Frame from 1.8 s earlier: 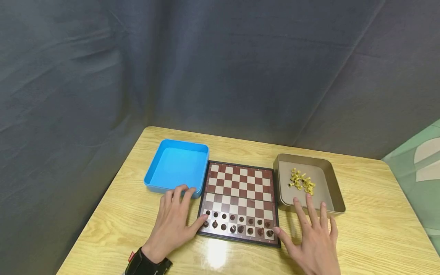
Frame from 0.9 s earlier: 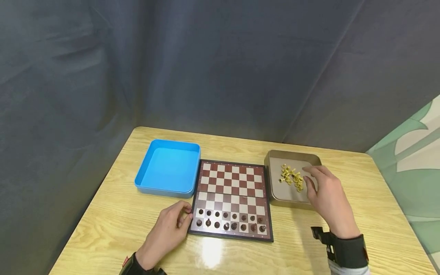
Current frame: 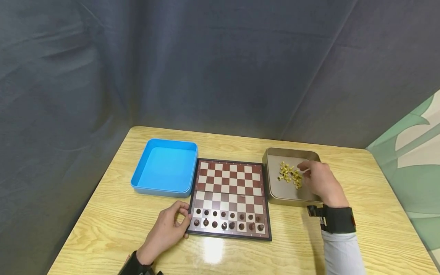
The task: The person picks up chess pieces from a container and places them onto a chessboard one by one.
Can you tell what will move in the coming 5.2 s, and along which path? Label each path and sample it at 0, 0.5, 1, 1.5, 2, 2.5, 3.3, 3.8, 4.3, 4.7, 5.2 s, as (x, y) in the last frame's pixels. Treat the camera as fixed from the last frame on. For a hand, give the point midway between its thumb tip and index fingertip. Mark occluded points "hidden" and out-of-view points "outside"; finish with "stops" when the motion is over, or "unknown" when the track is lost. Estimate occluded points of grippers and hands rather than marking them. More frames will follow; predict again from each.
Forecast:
gold chess rook: hidden hidden hidden (282, 170) (285, 165) (270, 163) (257, 168) stops
right hand: (306, 173) (296, 171) (287, 175) (286, 173) (285, 164) (275, 161) (263, 167) (261, 168) (261, 170) (261, 169) (282, 160)

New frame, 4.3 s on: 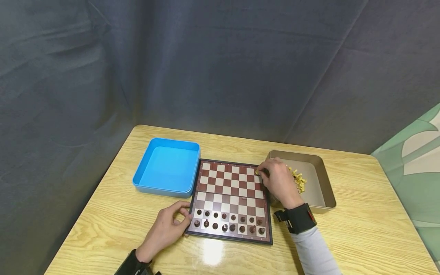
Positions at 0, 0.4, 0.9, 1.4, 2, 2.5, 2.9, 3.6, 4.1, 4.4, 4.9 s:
gold chess pawn: hidden hidden hidden hidden hidden (289, 180) (284, 177) (276, 171) (262, 175) (258, 178) (257, 178)
right hand: (263, 172) (263, 171) (285, 162) (292, 177) (292, 182) (293, 182) unknown

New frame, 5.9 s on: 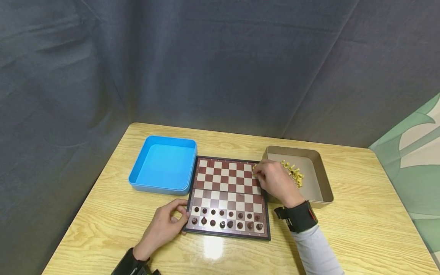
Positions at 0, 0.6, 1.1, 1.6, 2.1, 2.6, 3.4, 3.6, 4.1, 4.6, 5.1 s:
gold chess knight: hidden hidden hidden hidden hidden hidden (300, 177) (300, 177) (302, 174) (302, 170) (295, 160)
right hand: (260, 175) (267, 170) (285, 165) (297, 164) (305, 166) (306, 177) (305, 180) (305, 179) (306, 177) (308, 172) (300, 161)

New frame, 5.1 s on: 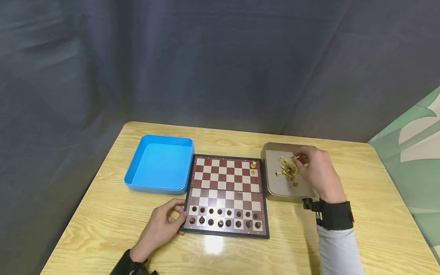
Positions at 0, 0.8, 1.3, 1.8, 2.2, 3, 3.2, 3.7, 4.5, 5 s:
gold chess knight: (294, 157) (255, 153) (247, 161) stops
right hand: (298, 158) (260, 153) (253, 160) (251, 163) (250, 163) (267, 154) (277, 155) (291, 172) (293, 177) (294, 174)

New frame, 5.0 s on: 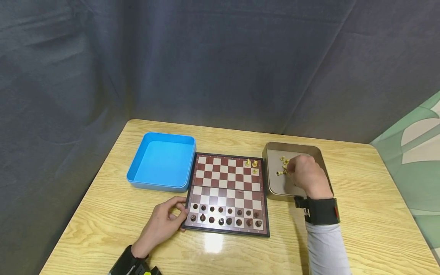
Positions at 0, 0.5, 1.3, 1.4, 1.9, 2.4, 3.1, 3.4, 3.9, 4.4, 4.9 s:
gold chess pawn: (289, 169) (283, 164) (261, 163) (259, 163) (251, 166) (247, 169) stops
right hand: (295, 174) (289, 163) (266, 162) (265, 162) (257, 165) (252, 169) (252, 169) (254, 169) (270, 163) (294, 164) (298, 169)

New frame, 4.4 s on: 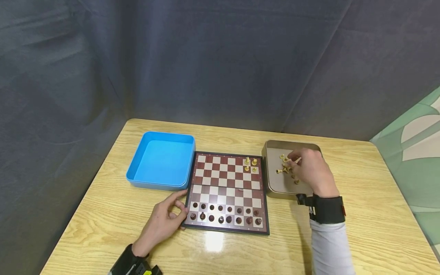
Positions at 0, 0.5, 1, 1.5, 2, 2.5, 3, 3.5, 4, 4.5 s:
gold chess bishop: hidden hidden (296, 168) (294, 167) (294, 167) (293, 164) (291, 160) (275, 154) (255, 150) (242, 157)
right hand: (293, 162) (298, 167) (301, 169) (300, 170) (300, 170) (299, 168) (298, 160) (282, 150) (260, 148) (248, 154)

